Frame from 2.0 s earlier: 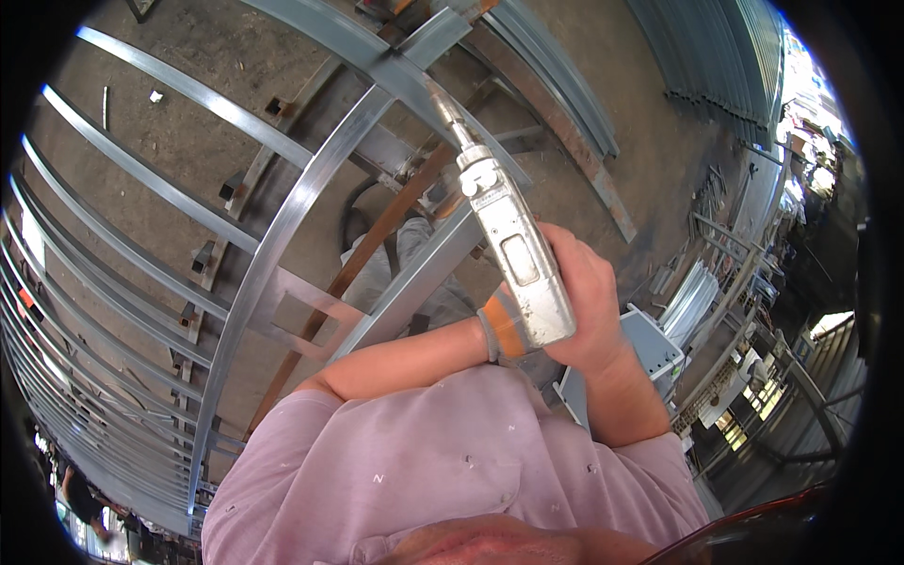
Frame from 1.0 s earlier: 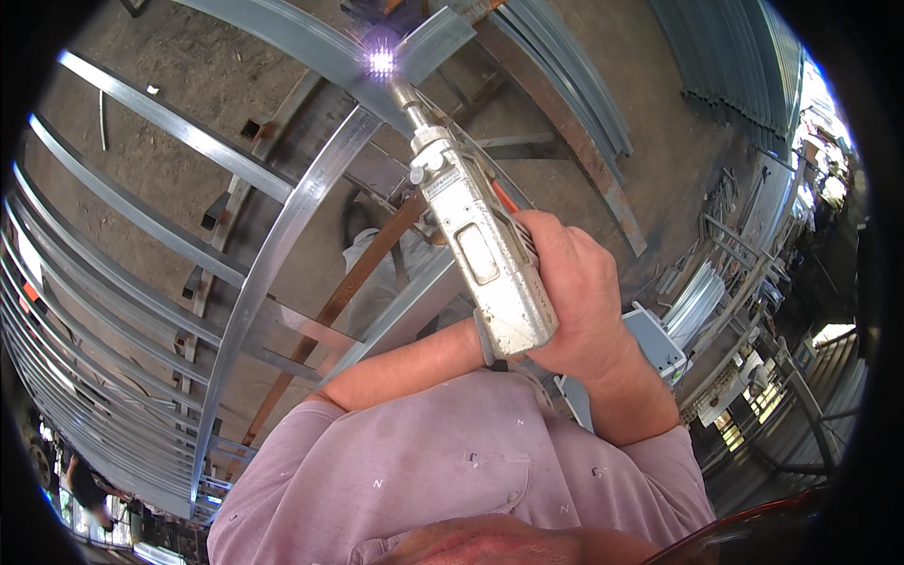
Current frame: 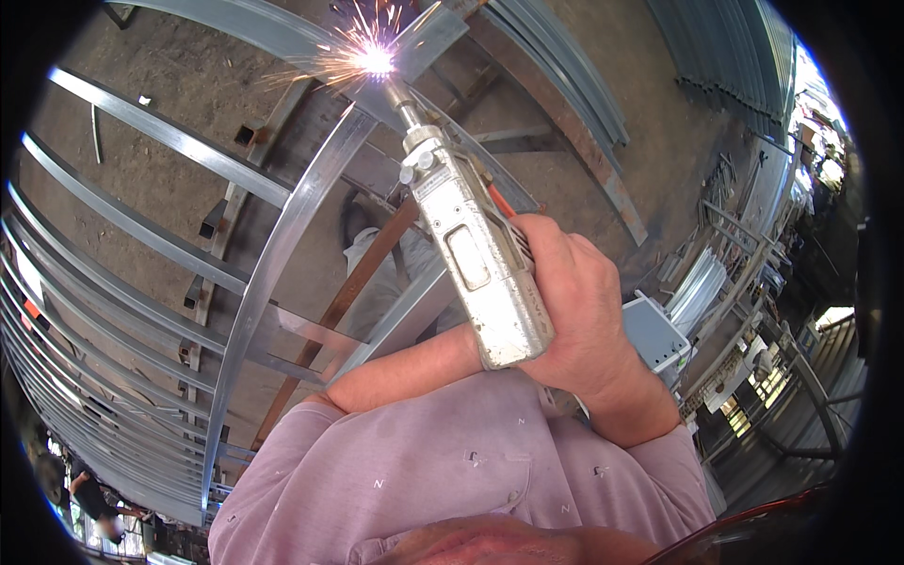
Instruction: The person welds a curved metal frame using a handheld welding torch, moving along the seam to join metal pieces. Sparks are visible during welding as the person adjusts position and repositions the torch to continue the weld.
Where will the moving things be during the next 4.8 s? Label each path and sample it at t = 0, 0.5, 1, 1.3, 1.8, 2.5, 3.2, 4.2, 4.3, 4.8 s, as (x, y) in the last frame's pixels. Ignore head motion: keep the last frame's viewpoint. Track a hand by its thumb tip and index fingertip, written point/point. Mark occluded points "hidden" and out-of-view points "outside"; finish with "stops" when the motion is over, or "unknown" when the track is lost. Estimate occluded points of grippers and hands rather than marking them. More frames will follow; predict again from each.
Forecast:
silver handheld welding torch with red-wrapped cable: (473, 251) (476, 256) (475, 262) (475, 265) (477, 268) (509, 255) (742, 191) (651, 175) (654, 156) (653, 124)
left hand: (566, 317)/(588, 283) (567, 325)/(587, 291) (565, 330)/(585, 299) (564, 335)/(585, 304) (565, 342)/(587, 311) unknown
right hand: (479, 300)/(510, 227) (483, 305)/(515, 233) (484, 310)/(518, 243) (485, 313)/(518, 246) (490, 313)/(521, 249) (511, 306)/(536, 255) (733, 203)/(708, 197) (526, 126)/(527, 155) (522, 119)/(527, 146) (514, 116)/(522, 139)

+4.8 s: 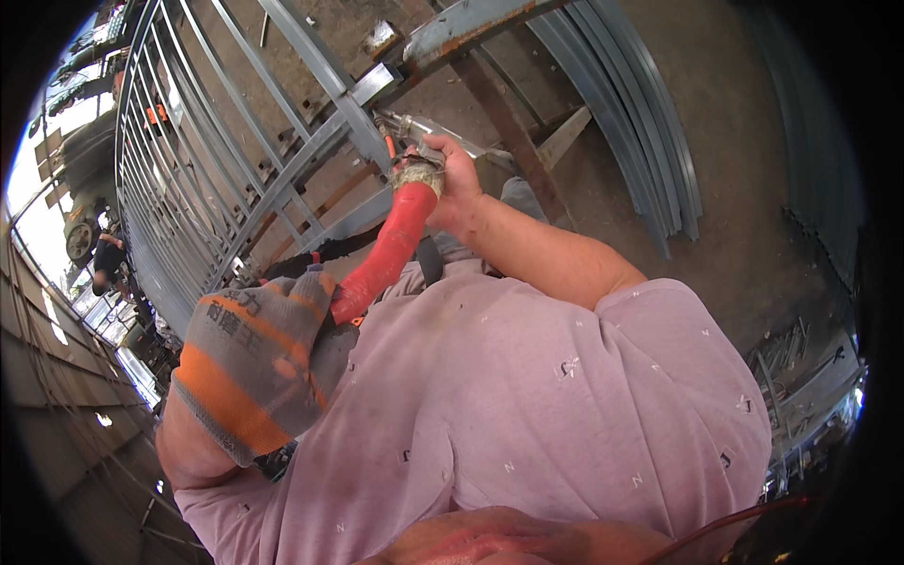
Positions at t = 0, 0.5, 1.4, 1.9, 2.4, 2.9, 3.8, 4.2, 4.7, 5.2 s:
silver handheld welding torch with red-wrapped cable: (431, 144) (419, 141) (413, 144) (413, 142) (398, 146) (427, 105) (506, 244) (453, 262) (447, 258) (446, 259)
left hand: (338, 339)/(338, 284) (332, 333)/(328, 273) (312, 352)/(300, 303) (272, 365)/(266, 299) (262, 370)/(252, 308) (310, 367)/(305, 332) (568, 321)/(585, 310) unknown
right hand: (426, 134)/(415, 148) (419, 139)/(408, 153) (410, 142)/(401, 158) (406, 143)/(398, 157) unknown

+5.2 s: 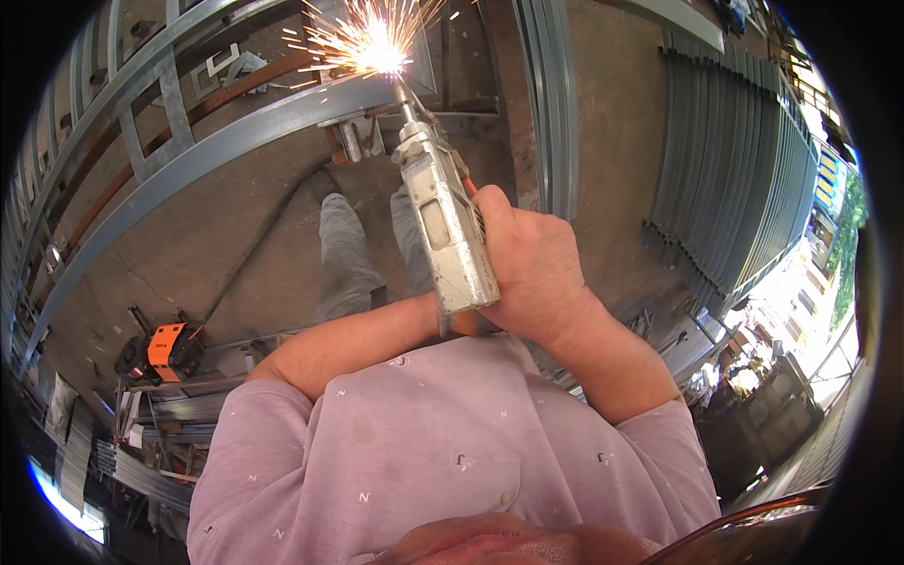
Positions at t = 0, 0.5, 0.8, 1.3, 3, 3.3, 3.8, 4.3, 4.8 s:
silver handheld welding torch with red-wrapped cable: (442, 219) (444, 224) (445, 226) (450, 228) (453, 227) (452, 228) (455, 232) (457, 235) (460, 240)
right hand: (458, 251)/(484, 220) (458, 254)/(489, 221) (460, 255)/(489, 224) (464, 260)/(494, 226) (471, 257)/(496, 220) (465, 261)/(496, 225) (469, 268)/(497, 228) (471, 275)/(499, 228) (490, 281)/(505, 234)

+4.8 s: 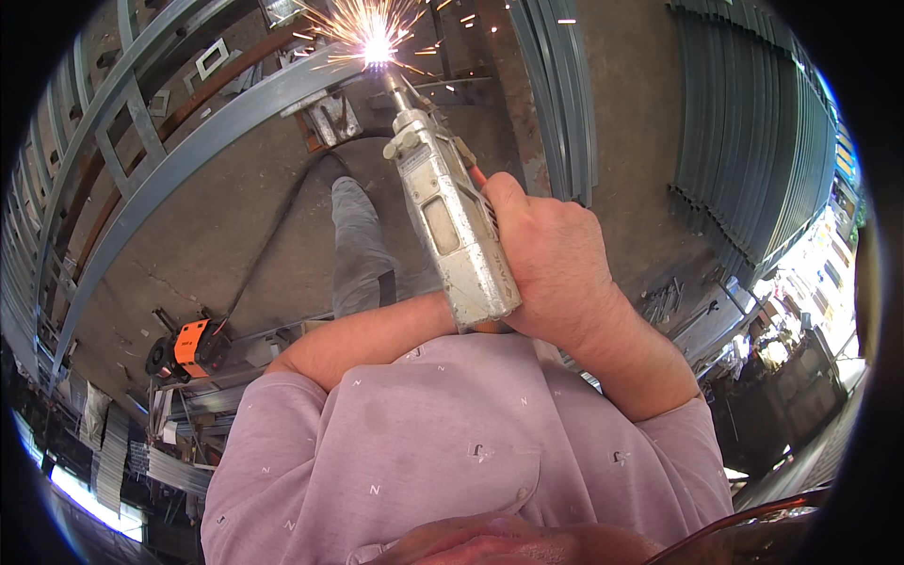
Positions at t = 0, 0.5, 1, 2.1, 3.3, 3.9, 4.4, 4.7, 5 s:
silver handheld welding torch with red-wrapped cable: (449, 220) (455, 223) (459, 226) (461, 235) (463, 235) (456, 256) (297, 140) (202, 155) (224, 165)
right hand: (488, 264)/(499, 211) (489, 270)/(504, 216) (474, 264)/(504, 219) (478, 284)/(505, 222) (477, 276)/(502, 220) (432, 286)/(450, 236) (221, 314)/(214, 235) (173, 311)/(158, 246) (260, 224)/(246, 180)

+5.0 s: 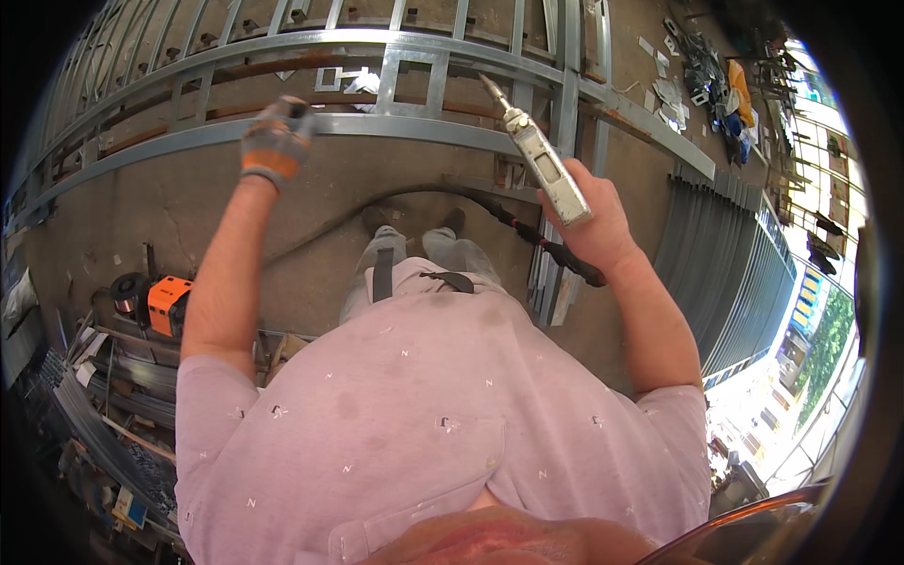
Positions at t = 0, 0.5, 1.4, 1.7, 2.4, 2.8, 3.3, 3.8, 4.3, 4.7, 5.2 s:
silver handheld welding torch with red-wrapped cable: (545, 167) (442, 122) (437, 108) (437, 108) (442, 107) (444, 109) (447, 108) (446, 109) (482, 121) stops
left hand: (310, 111)/(304, 106) (266, 100)/(252, 97) (262, 108)/(251, 107) stops
right hand: (540, 197)/(551, 179) (480, 138)/(479, 116) (477, 121)/(474, 103) (477, 121)/(474, 103) (481, 122)/(479, 105) (482, 123)/(479, 105) (485, 123)/(484, 103) (486, 124)/(482, 103) (518, 147)/(513, 119) stops

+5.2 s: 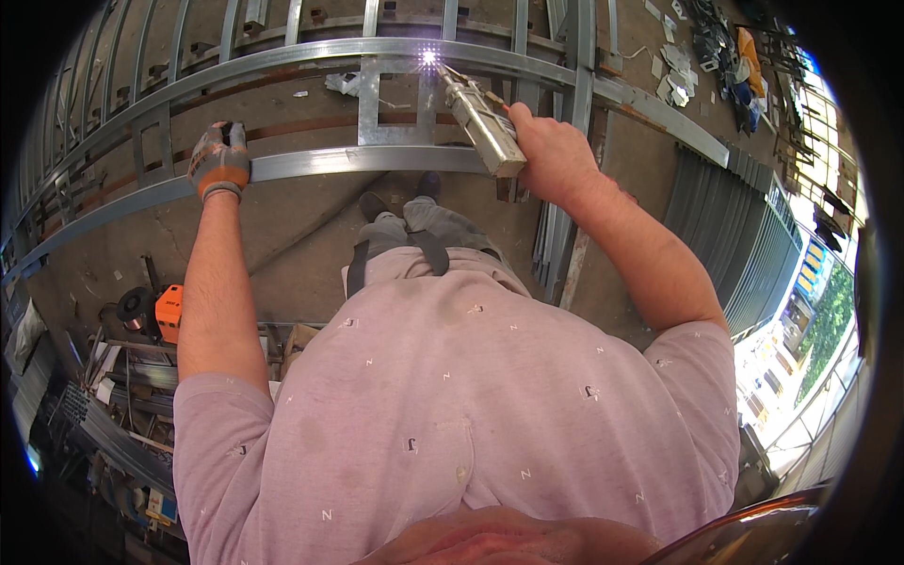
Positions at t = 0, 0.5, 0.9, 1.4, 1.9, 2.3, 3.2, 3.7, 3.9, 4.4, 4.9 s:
silver handheld welding torch with red-wrapped cable: (484, 126) (489, 126) (493, 127) (504, 125) (509, 113) (451, 108) (448, 107) (451, 110) (454, 109) (512, 110) (510, 116)
left hand: (236, 123)/(223, 125) (236, 123)/(223, 124) (237, 122)/(225, 123) (242, 117)/(229, 118) (235, 128)/(224, 128) (232, 140)/(221, 139) (230, 148)/(221, 142) stops
right hand: (528, 155)/(522, 125) (529, 155)/(526, 126) (532, 155)/(530, 126) (536, 156)/(535, 124) (541, 153)/(512, 127) (496, 137)/(460, 128) (493, 135)/(481, 132) (497, 137)/(484, 132) (500, 139)/(484, 133) (558, 144)/(530, 135) (557, 150)/(535, 141)

